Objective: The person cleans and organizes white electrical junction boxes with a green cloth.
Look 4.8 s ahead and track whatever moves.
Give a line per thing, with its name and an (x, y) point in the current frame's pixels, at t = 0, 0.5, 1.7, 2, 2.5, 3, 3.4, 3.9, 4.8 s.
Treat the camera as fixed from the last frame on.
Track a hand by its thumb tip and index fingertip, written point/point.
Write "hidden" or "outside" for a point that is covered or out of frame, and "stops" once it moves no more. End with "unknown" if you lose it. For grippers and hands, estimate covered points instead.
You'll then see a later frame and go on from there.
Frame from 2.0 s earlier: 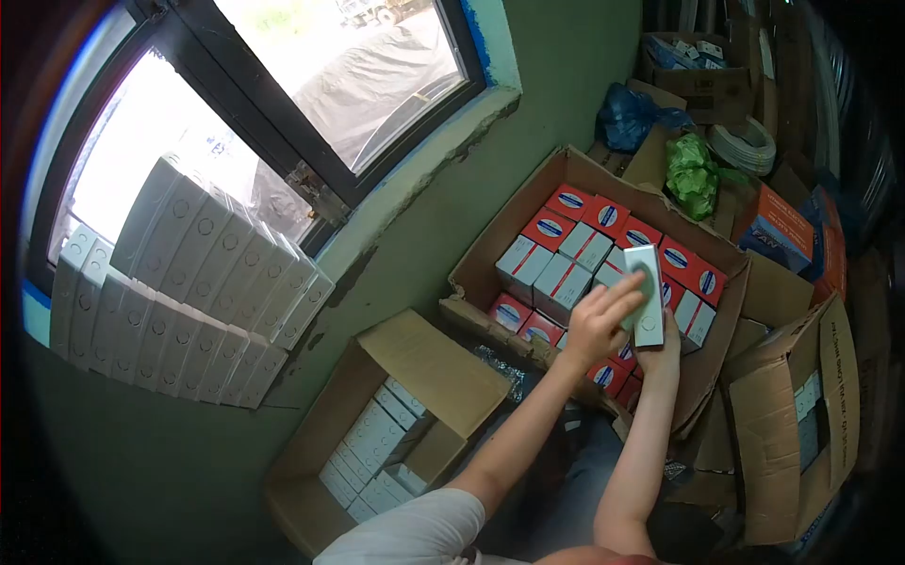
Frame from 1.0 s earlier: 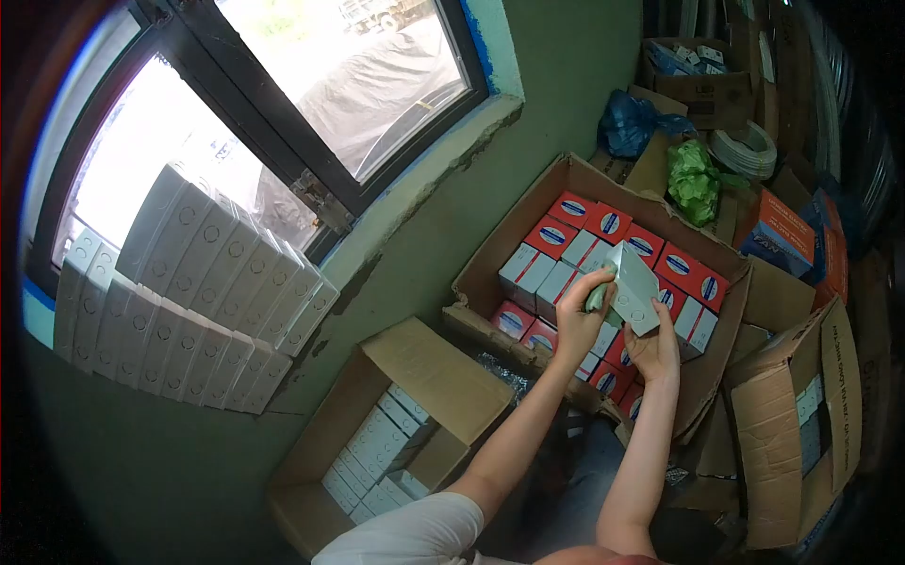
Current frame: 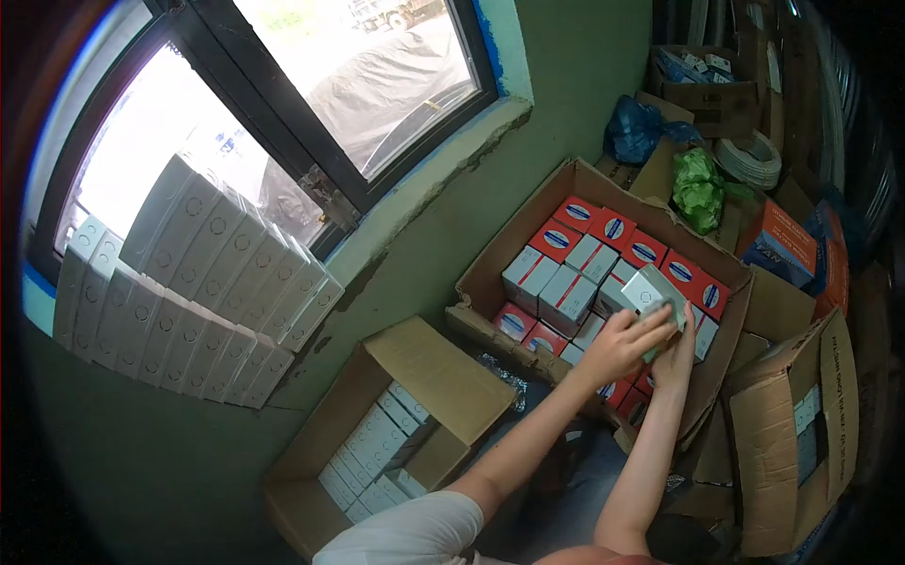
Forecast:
white junction box: (655, 295) (665, 303) (659, 305) (655, 301) (669, 311) (653, 313) (654, 319) (651, 326) (641, 322)
green cloth: (658, 328) (641, 312) (635, 317) (663, 345) (655, 329) (656, 369) (657, 374) (636, 328) (598, 296)
left hand: (640, 344)/(669, 322) (635, 328)/(653, 298) (618, 329)/(642, 291) (648, 349)/(675, 327) (642, 347)/(666, 318) (648, 376)/(673, 357) (651, 378)/(678, 360) (631, 333)/(652, 311) (601, 291)/(612, 285)
right hand: (693, 307)/(669, 298) (700, 308)/(675, 294) (686, 305)/(670, 297) (689, 302)/(672, 299) (707, 311)/(669, 310) (704, 315)/(669, 329) (715, 320)/(667, 341) (704, 317)/(657, 338) (690, 309)/(662, 345)

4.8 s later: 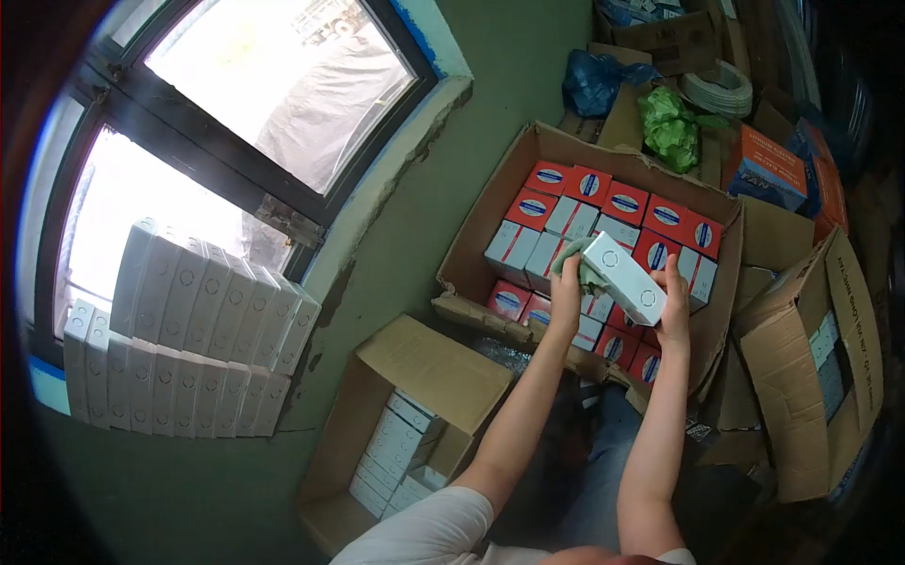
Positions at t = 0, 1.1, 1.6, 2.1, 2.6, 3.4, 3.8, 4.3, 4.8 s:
white junction box: (624, 278) (623, 266) (630, 275) (635, 278) (662, 259) (658, 274) (645, 282) (667, 268) (651, 257)
green cloth: (574, 258) (643, 287) (602, 274) (596, 271) (614, 269) (622, 269) (609, 258) (612, 269) (636, 281)
left hand: (575, 254)/(587, 245) (637, 299)/(647, 265) (603, 281)/(608, 250) (594, 282)/(600, 249) (619, 277)/(619, 246) (628, 275)/(627, 238) (622, 266)/(610, 226) (632, 267)/(631, 253) (648, 284)/(648, 263)
right hand: (673, 255)/(650, 299) (670, 255)/(648, 278) (672, 253)/(650, 276) (678, 254)/(656, 270) (709, 250)/(673, 240) (698, 253)/(664, 250) (689, 253)/(661, 254) (700, 255)/(683, 256) (687, 256)/(661, 246)

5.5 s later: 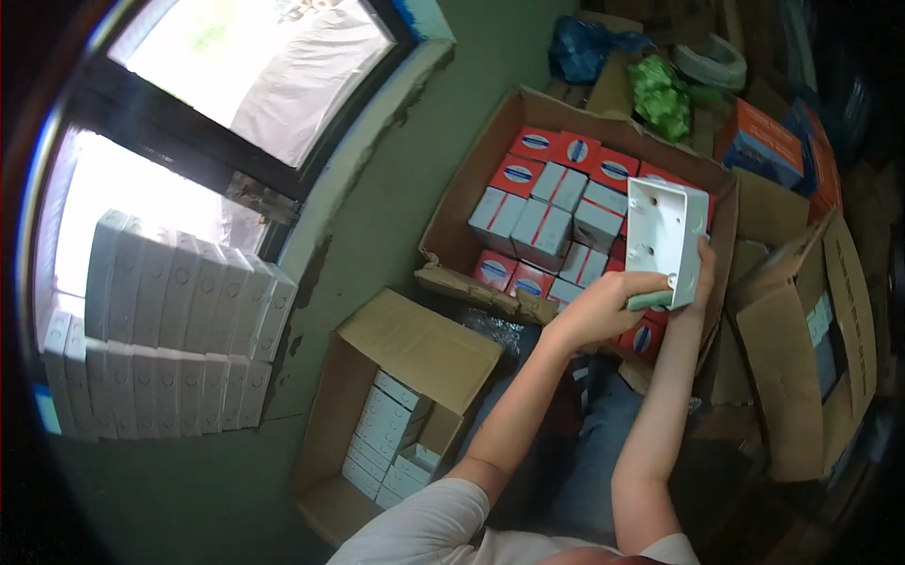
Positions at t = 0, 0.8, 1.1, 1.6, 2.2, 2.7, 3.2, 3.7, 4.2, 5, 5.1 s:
white junction box: (666, 240) (686, 232) (680, 229) (661, 236) (666, 250) (660, 256) (647, 257) (637, 267) (643, 262) stops
green cloth: (649, 299) (652, 282) (661, 300) (636, 291) (648, 279) (649, 288) (637, 302) (608, 256) (629, 287) (635, 309) (634, 305)
left hand: (637, 309)/(667, 287) (646, 298)/(666, 271) (664, 310)/(680, 283) (632, 294)/(647, 274) (633, 312)/(655, 298) (632, 316)/(655, 305) (629, 312)/(654, 293) (614, 273)/(617, 265) (623, 294)/(641, 276) (624, 311)/(646, 292) (629, 308)/(648, 288)
right hand: (704, 237)/(671, 220) (727, 237)/(697, 211) (720, 234)/(686, 214) (689, 221)/(665, 215) (694, 228)/(666, 223) (679, 232)/(652, 232) (662, 235)/(644, 235) (646, 242)/(631, 249) (655, 240)/(639, 241) (656, 236)/(642, 229) (660, 235)/(646, 226)

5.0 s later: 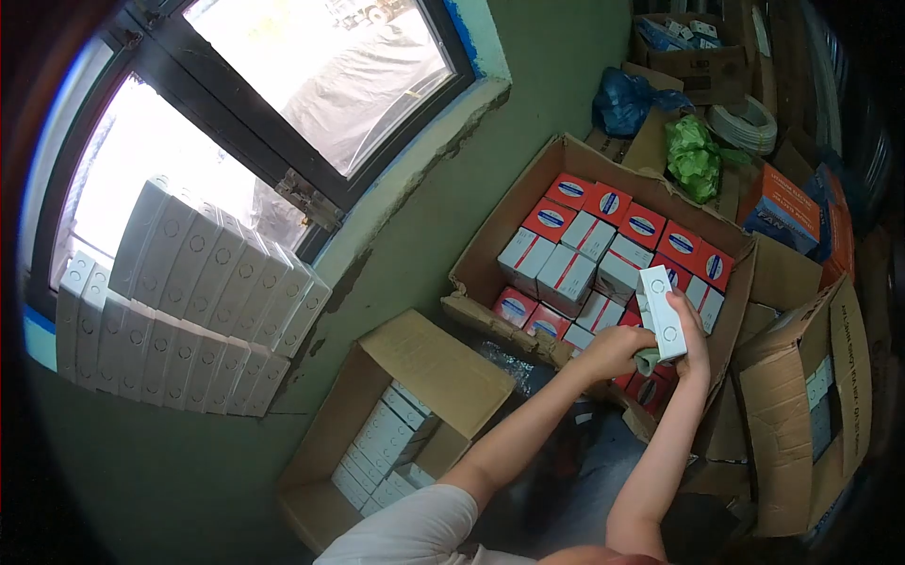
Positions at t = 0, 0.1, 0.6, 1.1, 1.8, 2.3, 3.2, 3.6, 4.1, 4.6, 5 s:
white junction box: (660, 312) (661, 311) (668, 295) (664, 298) (653, 326) (626, 360) (602, 337) (606, 370) (592, 383) (562, 377) (569, 376)
green cloth: (646, 359) (646, 355) (637, 327) (638, 312) hidden hidden (595, 402) (575, 389) (565, 420) (592, 411) (592, 422)
left hand: (636, 360)/(659, 344) (641, 358)/(661, 341) (643, 326)/(658, 315) (641, 320)/(650, 321) (612, 335)/(631, 324) (584, 387)/(606, 365) (575, 412)/(612, 392) (559, 392)/(574, 378) (557, 403)/(564, 396) (580, 422)/(591, 395) (576, 424)/(577, 401)
right hand: (675, 293)/(663, 285) (679, 292)/(667, 282) (687, 286)/(666, 275) (676, 290)/(677, 258) (678, 340)/(659, 331) (626, 371)/(635, 355) (628, 357)/(632, 339) (616, 391)/(623, 370) (600, 411)/(613, 387) (631, 408)/(592, 388) (635, 398)/(596, 376)

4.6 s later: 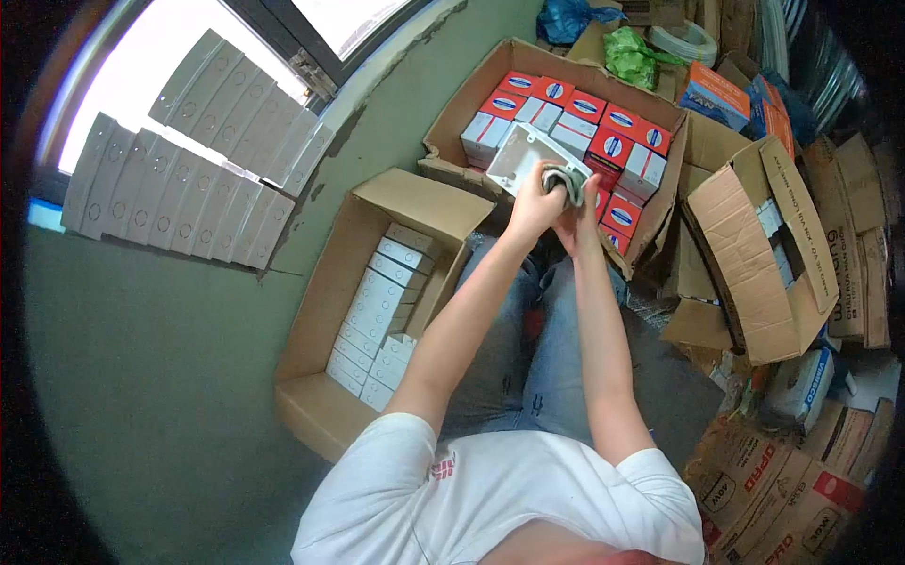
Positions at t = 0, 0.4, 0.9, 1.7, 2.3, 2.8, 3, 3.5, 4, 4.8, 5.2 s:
white junction box: (534, 162) (539, 165) (546, 161) (567, 131) (569, 129) (538, 147) (498, 169) (371, 256) hidden (68, 154) (63, 191)
green cloth: (564, 184) (566, 201) (562, 198) (550, 125) (541, 119) (465, 165) (400, 177) (327, 284) hidden (60, 181) (50, 226)
left hand: (557, 193)/(560, 171) (554, 206)/(550, 185) (555, 212)/(547, 182) (568, 131)/(566, 123) (553, 122)/(552, 111) (451, 170)/(458, 155) (410, 175)/(398, 145) (346, 291)/(328, 247) unknown
right hand: (595, 177)/(560, 174) (596, 173)/(561, 165) (598, 172)/(568, 162) (599, 137)/(584, 135) (596, 133)/(581, 132) (583, 136)/(558, 134) (538, 158)/(523, 156) (409, 270)/(385, 226) (524, 207)/(514, 208) (528, 234)/(518, 231) (524, 237)/(515, 234)

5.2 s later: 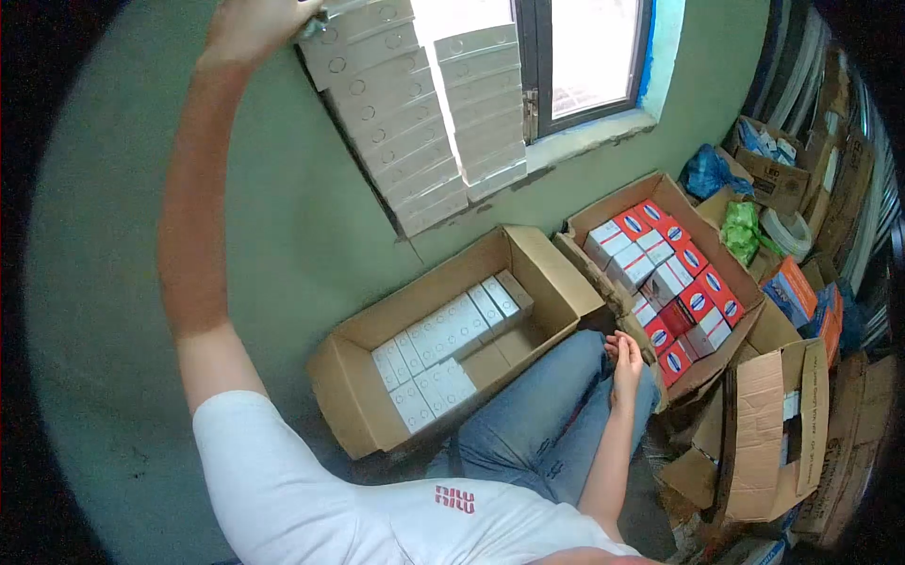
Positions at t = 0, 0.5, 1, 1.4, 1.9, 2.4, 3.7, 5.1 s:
green cloth: (314, 23) (395, 110) (484, 222) (587, 354) (625, 356) (649, 342) (630, 269) (616, 255)
white junction box: (460, 379) (460, 379) (460, 379) (460, 379) (474, 378) (535, 257) (626, 261) (612, 245)
left hand: outside (299, 30)/(317, 7) (470, 212)/(481, 187) (529, 369)/(533, 330) (463, 395)/(462, 380) (536, 255)/(540, 255) (625, 253)/(632, 259) (613, 242)/(621, 243)
right hand: (624, 338)/(616, 333) (619, 339)/(611, 333) (595, 341)/(573, 346) (601, 345)/(588, 340) (637, 352)/(634, 338) (669, 331)/(660, 327) (732, 239)/(744, 210) (599, 197)/(604, 213)

